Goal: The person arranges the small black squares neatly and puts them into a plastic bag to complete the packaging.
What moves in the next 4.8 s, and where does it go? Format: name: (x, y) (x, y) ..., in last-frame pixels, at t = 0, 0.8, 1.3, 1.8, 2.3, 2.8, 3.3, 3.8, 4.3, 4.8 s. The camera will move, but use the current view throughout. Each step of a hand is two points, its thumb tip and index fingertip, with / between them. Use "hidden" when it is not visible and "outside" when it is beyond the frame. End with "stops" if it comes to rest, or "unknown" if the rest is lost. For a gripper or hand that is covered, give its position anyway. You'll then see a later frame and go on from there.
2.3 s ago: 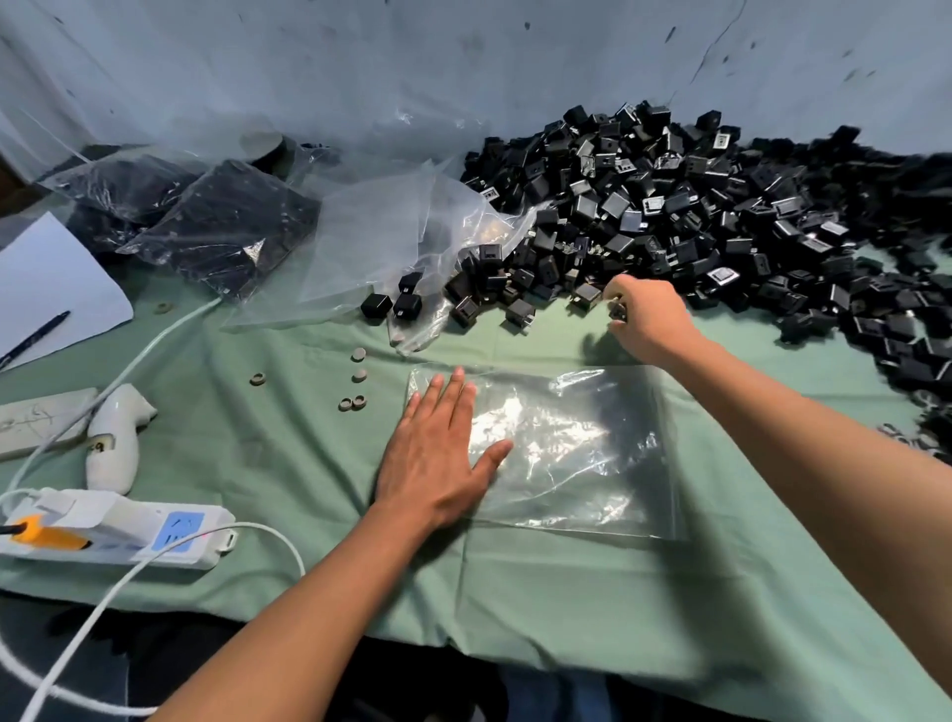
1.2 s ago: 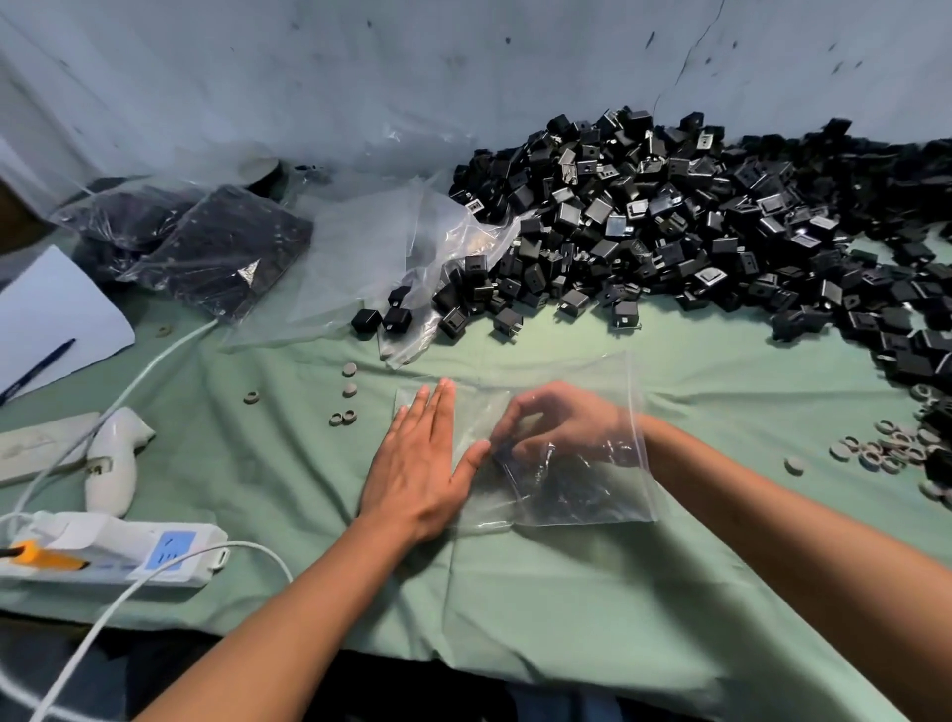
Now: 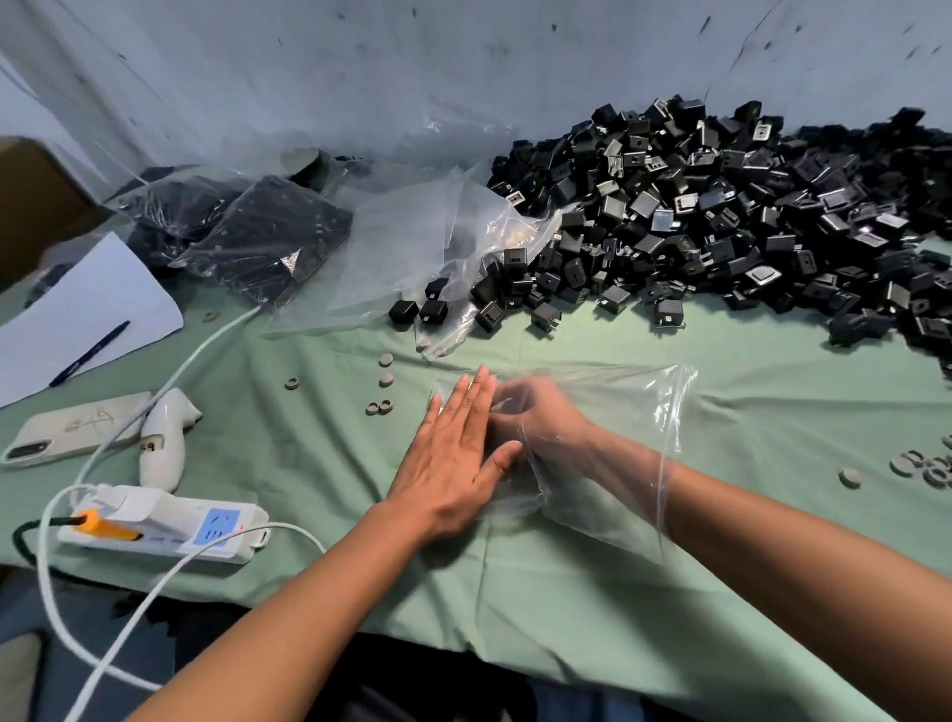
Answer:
black charger cube: (498, 409) (458, 413) hidden hidden hidden hidden hidden hidden hidden hidden
black charger cube: (669, 313) (669, 313) (669, 313) (669, 313) (711, 324) (636, 474) (541, 434) (526, 430) (503, 420) (493, 393)
left hand: (513, 440)/(490, 371) (444, 397)/(431, 353) (496, 426)/(474, 369) (515, 441)/(476, 380) (514, 440)/(479, 380) (515, 440)/(479, 378) (512, 437)/(478, 379) (507, 435)/(477, 379) (508, 438)/(475, 377) (500, 435)/(469, 374)
right hand: (475, 416)/(470, 412) (491, 414)/(480, 411) (500, 416)/(488, 422) (716, 364)/(704, 372) (698, 330)/(700, 319) (630, 463)/(622, 470) (537, 436)/(536, 410) (509, 412)/(544, 422) (513, 430)/(513, 412) (493, 402)/(497, 386)

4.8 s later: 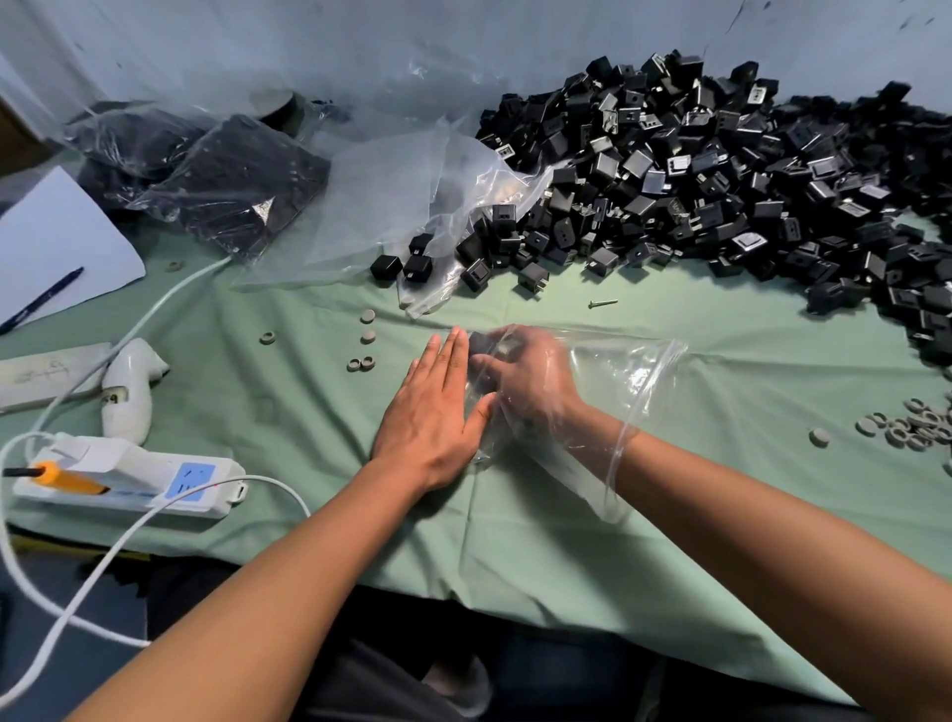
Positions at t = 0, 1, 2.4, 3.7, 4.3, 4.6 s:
black charger cube: (480, 348) hidden (444, 348) (445, 345) (445, 346) hidden
left hand: (486, 392)/(456, 330) (493, 393)/(461, 331) (421, 378)/(429, 328) (412, 358)/(427, 326) (415, 363)/(431, 333) (467, 366)/(458, 325)
right hand: (479, 360)/(483, 343) (496, 376)/(477, 381) (479, 375)/(458, 376) (475, 410)/(461, 407) (511, 450)/(481, 424) (523, 420)/(472, 415)

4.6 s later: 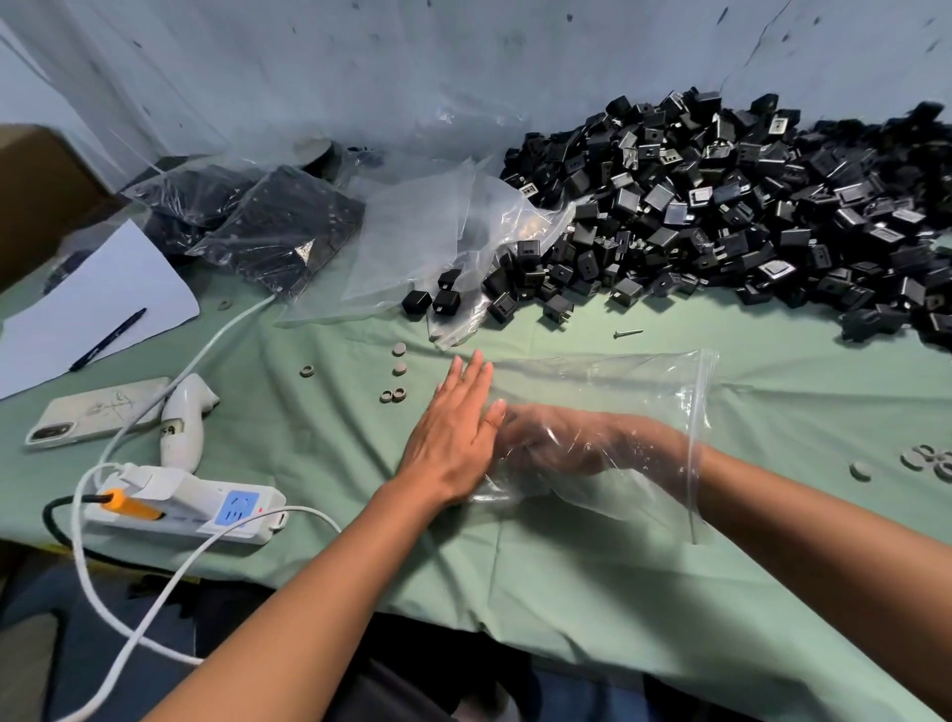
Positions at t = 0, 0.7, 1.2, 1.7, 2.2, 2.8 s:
black charger cube: (558, 308) (558, 308) (558, 308) (558, 308) (558, 308) (580, 320)
left hand: (494, 398)/(485, 358) (484, 408)/(470, 361) (505, 416)/(483, 361) (509, 416)/(486, 361) stops
right hand: (550, 451)/(500, 446) (521, 417)/(493, 376) (559, 410)/(538, 402) (701, 406)/(665, 444) (697, 385)/(737, 405) (577, 337)/(576, 326)

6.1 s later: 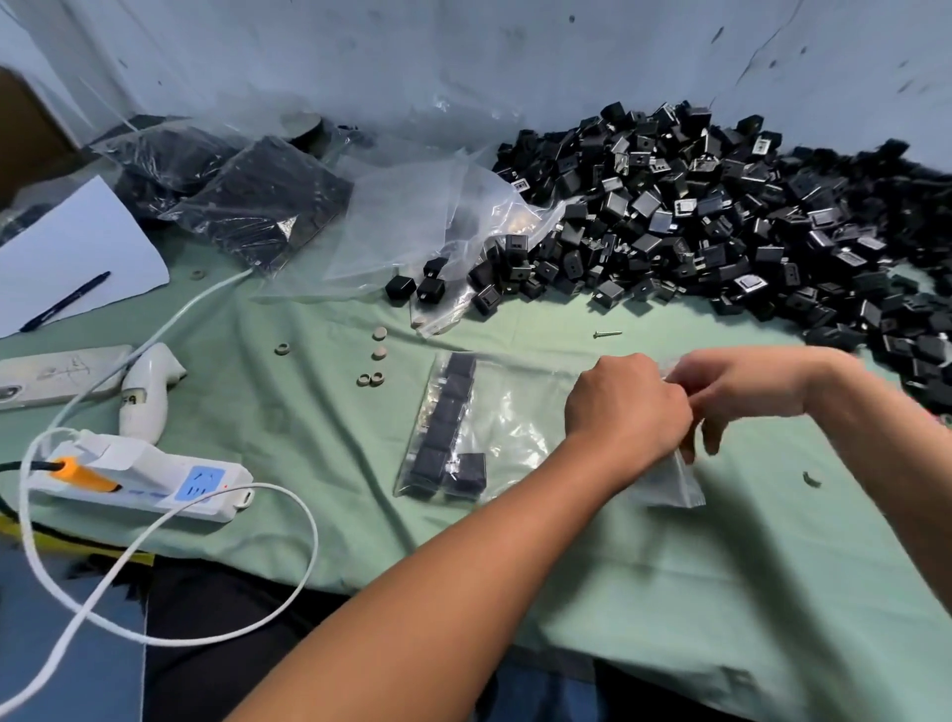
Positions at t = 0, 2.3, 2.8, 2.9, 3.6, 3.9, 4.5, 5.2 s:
clear zip bag for packing: (535, 429) (531, 431) (544, 431) (544, 430) (563, 445) (557, 448) (560, 446) (554, 451)
black charger cube: (486, 299) hidden hidden hidden (476, 446) (463, 442) (470, 448) (461, 446)
left hand: (665, 373)/(648, 394) (683, 374)/(663, 400) (694, 361)/(675, 397) (693, 358)/(673, 397) (391, 382)/(399, 399) (393, 386)/(399, 406) (420, 398)/(411, 411) (380, 377)/(393, 393)

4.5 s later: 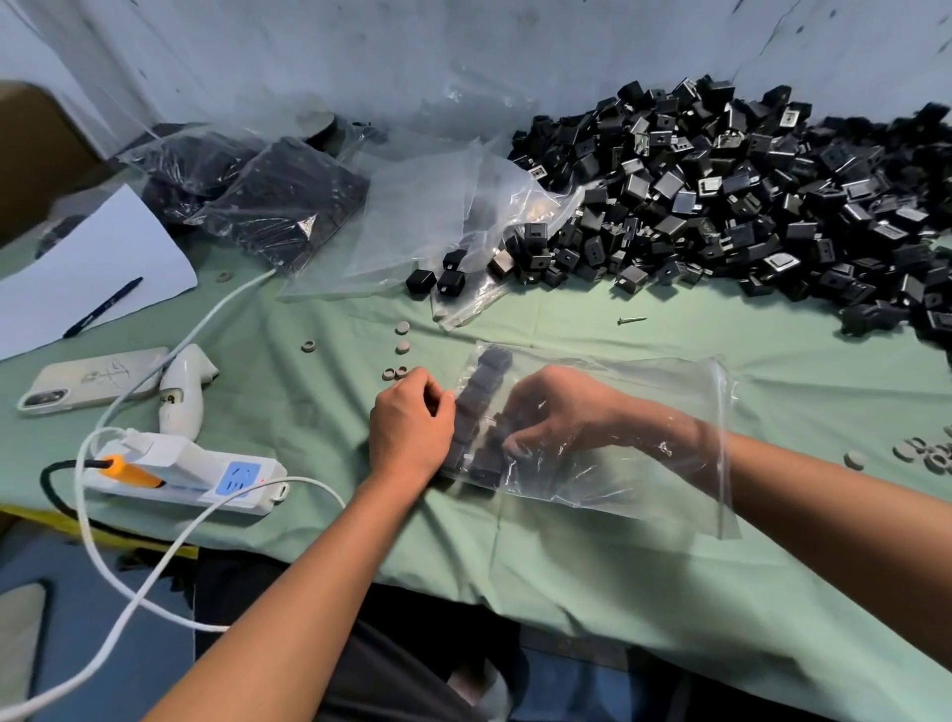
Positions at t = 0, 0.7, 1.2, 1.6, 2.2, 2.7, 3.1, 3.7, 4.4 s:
left hand: (445, 390)/(437, 403) (405, 370)/(418, 386) (425, 361)/(447, 362) (433, 357)/(454, 360) (440, 353)/(456, 358) (435, 357)/(454, 366) (439, 346)/(458, 355) (531, 378)/(504, 333) (530, 381)/(499, 332)
right hand: (503, 446)/(507, 433) (491, 400)/(491, 412) (506, 384)/(484, 394) (513, 377)/(501, 363) (506, 419)/(513, 418) (505, 472)/(511, 421) (491, 474)/(512, 424) (646, 438)/(623, 428) (651, 302)/(618, 281)

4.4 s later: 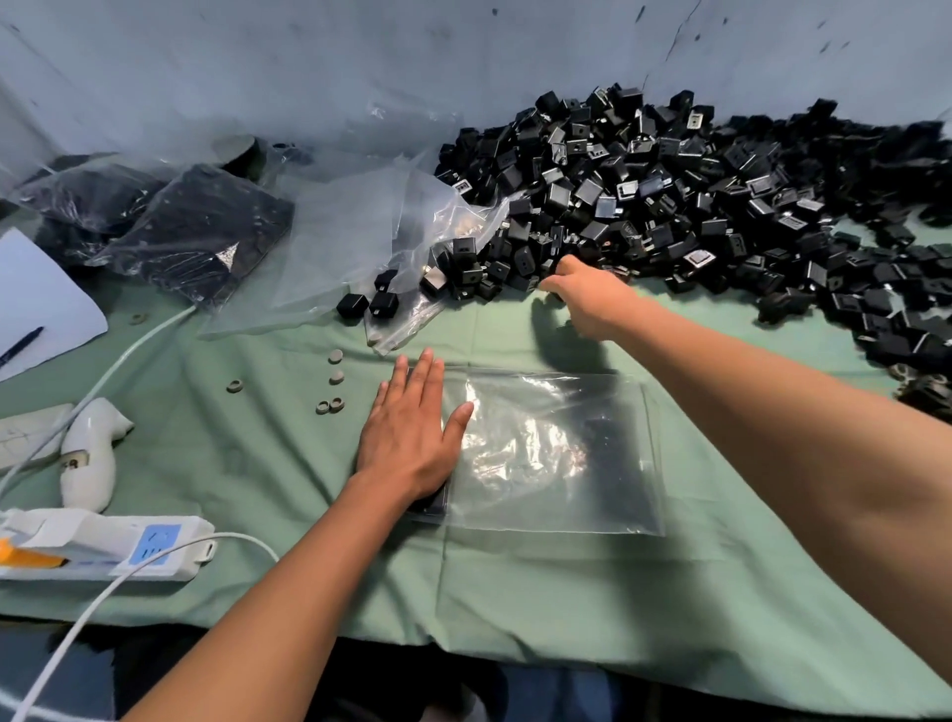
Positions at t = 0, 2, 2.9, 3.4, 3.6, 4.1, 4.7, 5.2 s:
clear zip bag for packing: (535, 451) (524, 434) (521, 436) (519, 448) stops
black charger cube: (559, 286) hidden (445, 410) hidden hidden hidden hidden hidden
black charger cube: (353, 307) (353, 307) (353, 307) (353, 307) (353, 307) (348, 307) (476, 324) (580, 320)
black charger cube: (384, 305) (384, 305) (384, 305) (384, 305) (384, 305) (433, 302) (497, 299) (600, 284)
crumpled clear plastic bag: (437, 241) (437, 241) (437, 241) (437, 241) (437, 241) (437, 241) (444, 271) (494, 285)
left hand: (467, 401)/(434, 353) (459, 309)/(464, 352) (436, 382)/(429, 357) (456, 396)/(428, 350) (457, 395)/(428, 350) (457, 400)/(427, 361) (455, 395)/(428, 351) (456, 397)/(431, 353)
right hand: (583, 308)/(550, 289) (458, 393)/(454, 401) (447, 437)/(444, 420) (661, 372)/(657, 384) (587, 284)/(577, 290) (368, 327)/(337, 313) (475, 343)/(463, 334) (593, 302)/(584, 279)

